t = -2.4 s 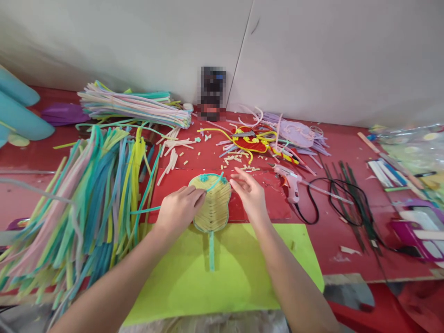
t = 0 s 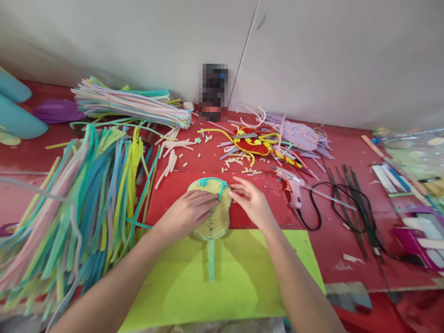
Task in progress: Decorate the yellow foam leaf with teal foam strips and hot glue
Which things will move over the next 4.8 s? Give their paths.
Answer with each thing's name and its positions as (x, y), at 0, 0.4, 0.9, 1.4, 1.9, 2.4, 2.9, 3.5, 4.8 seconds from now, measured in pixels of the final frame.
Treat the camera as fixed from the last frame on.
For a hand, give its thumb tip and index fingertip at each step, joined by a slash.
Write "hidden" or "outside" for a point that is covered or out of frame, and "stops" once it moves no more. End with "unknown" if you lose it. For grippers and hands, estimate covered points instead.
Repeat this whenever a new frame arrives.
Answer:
yellow woven leaf with teal handle: (210, 211) (214, 211) (216, 211) (220, 209) (220, 209) (220, 209) (229, 200) (245, 188) (227, 205)
long teal strip: (153, 228) (168, 227) (181, 230) (181, 231) (181, 229) (177, 228) (192, 205) (215, 178) (178, 181)
left hand: (211, 213)/(220, 205) (221, 209)/(223, 205) (223, 199)/(224, 197) (225, 202)/(228, 198) (224, 199)/(226, 196) (222, 195)/(210, 169) (207, 186)/(205, 170) (212, 185)/(211, 182) (225, 192)/(217, 183)
right hand: (232, 193)/(233, 179) (234, 192)/(233, 181) (234, 192)/(231, 184) (240, 190)/(236, 183) (240, 191)/(236, 184) (241, 190)/(238, 184) (250, 185)/(250, 179) (275, 178)/(272, 173) (253, 185)/(246, 182)

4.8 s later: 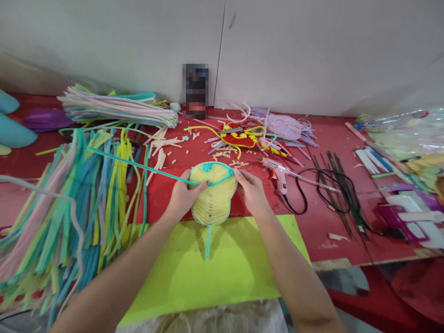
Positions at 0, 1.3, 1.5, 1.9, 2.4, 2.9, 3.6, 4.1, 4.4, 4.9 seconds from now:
yellow woven leaf with teal handle: (212, 194) (215, 195) (215, 196) (215, 196) (218, 193) (223, 190) (226, 190) (220, 201) (219, 199) (222, 195)
long teal strip: (164, 174) (167, 174) (166, 174) (160, 174) (173, 175) (175, 173) (201, 222) (193, 228) (192, 225) (167, 218)
left hand: (209, 182)/(203, 175) (212, 185)/(204, 175) (212, 186)/(205, 175) (212, 187)/(205, 176) (202, 175)/(196, 164) (196, 174)/(192, 172) (214, 198)/(221, 193) (211, 202)/(225, 201) (212, 202)/(224, 199) (213, 195)/(220, 187)
right hand: (234, 173)/(230, 171) (232, 177)/(230, 170) (233, 175)/(231, 174) (233, 174)/(231, 175) (236, 172)/(234, 172) (242, 169)/(239, 168) (244, 169)/(241, 170) (230, 177)/(227, 177) (232, 176)/(230, 175) (237, 172)/(234, 172)

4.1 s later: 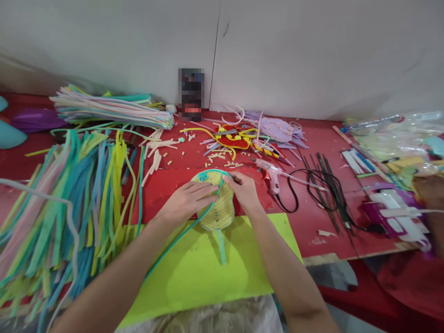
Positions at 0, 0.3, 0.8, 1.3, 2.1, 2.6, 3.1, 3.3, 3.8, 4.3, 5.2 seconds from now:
yellow woven leaf with teal handle: (215, 201) (214, 199) (217, 195) (218, 195) (213, 199) (213, 200) (212, 200) (216, 194) (220, 184) (213, 191) (214, 192)
long teal strip: (189, 228) (188, 224) (163, 218) (179, 184) (173, 205) (173, 208) (174, 207) (172, 199) (189, 172) (184, 175) (179, 183)
left hand: (207, 202)/(220, 200) (208, 201)/(219, 198) (208, 194)/(216, 187) (207, 193)/(219, 184) (214, 196)/(221, 188) (213, 195)/(222, 187) (214, 195)/(221, 187) (209, 189)/(211, 180) (201, 180)/(197, 181) (204, 180)/(200, 174) (207, 185)/(207, 181)
right hand: (225, 177)/(222, 177) (227, 176)/(225, 175) (232, 173)/(229, 172) (234, 174)/(231, 173) (228, 175)/(224, 176) (228, 176)/(226, 177) (225, 179)/(225, 176) (231, 174)/(230, 172) (241, 170)/(240, 167) (232, 174)/(232, 171) (232, 173)/(233, 170)

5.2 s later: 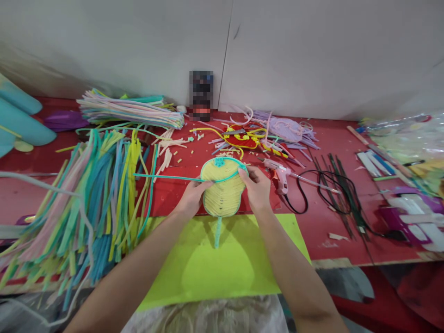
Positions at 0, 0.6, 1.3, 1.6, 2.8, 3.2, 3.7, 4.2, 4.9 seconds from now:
long teal strip: (189, 179) (182, 180) (182, 179) (182, 180) (183, 180) (182, 182) (179, 183) (179, 194) (192, 209)
left hand: (216, 181)/(216, 178) (218, 182)/(217, 177) (219, 182)/(216, 175) (218, 182)/(216, 176) (217, 181)/(216, 174) (217, 181)/(216, 173) (217, 182)/(212, 167) (216, 185)/(215, 184) (220, 195)/(224, 191)

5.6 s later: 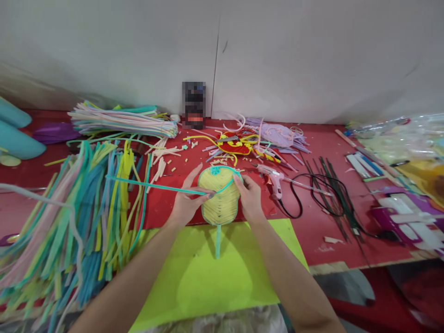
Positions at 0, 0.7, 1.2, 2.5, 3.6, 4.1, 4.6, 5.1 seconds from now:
yellow woven leaf with teal handle: (219, 197) (217, 196) (217, 196) (218, 193) (215, 198) (213, 200) (212, 200) (208, 199)
long teal strip: (178, 190) (187, 186) (181, 186) (186, 186) (200, 177) (205, 185) (213, 189) (215, 196)
left hand: (213, 194)/(212, 182) (212, 192)/(211, 191) (212, 193)/(212, 191) (206, 185)/(201, 175) (197, 188)/(199, 172) (205, 191)/(215, 188) (215, 199)/(219, 190) (221, 204)/(215, 192)
right hand: (236, 177)/(232, 178) (233, 178)/(232, 181) (237, 177)/(232, 179) (235, 178)/(235, 177) (228, 181)/(228, 181) (225, 183)/(226, 181) (224, 183)/(225, 181) (221, 184)/(222, 183)

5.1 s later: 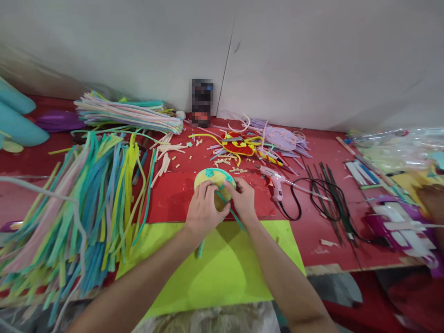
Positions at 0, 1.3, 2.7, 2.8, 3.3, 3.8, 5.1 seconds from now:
long teal strip: (220, 194) (204, 189) (204, 190) (203, 190) (208, 190) (208, 195) (208, 195)
left hand: (226, 202)/(221, 190) (211, 209)/(214, 194) (215, 211)/(215, 192) (215, 211)/(215, 192) (211, 214)/(210, 190) (198, 200)/(205, 191) (206, 221)/(209, 193)
right hand: (227, 183)/(227, 182) (216, 180)/(218, 176) (231, 192)/(219, 178) (230, 193)/(219, 180) (221, 209)/(209, 202) (225, 213)/(212, 210) (219, 215)/(212, 209)

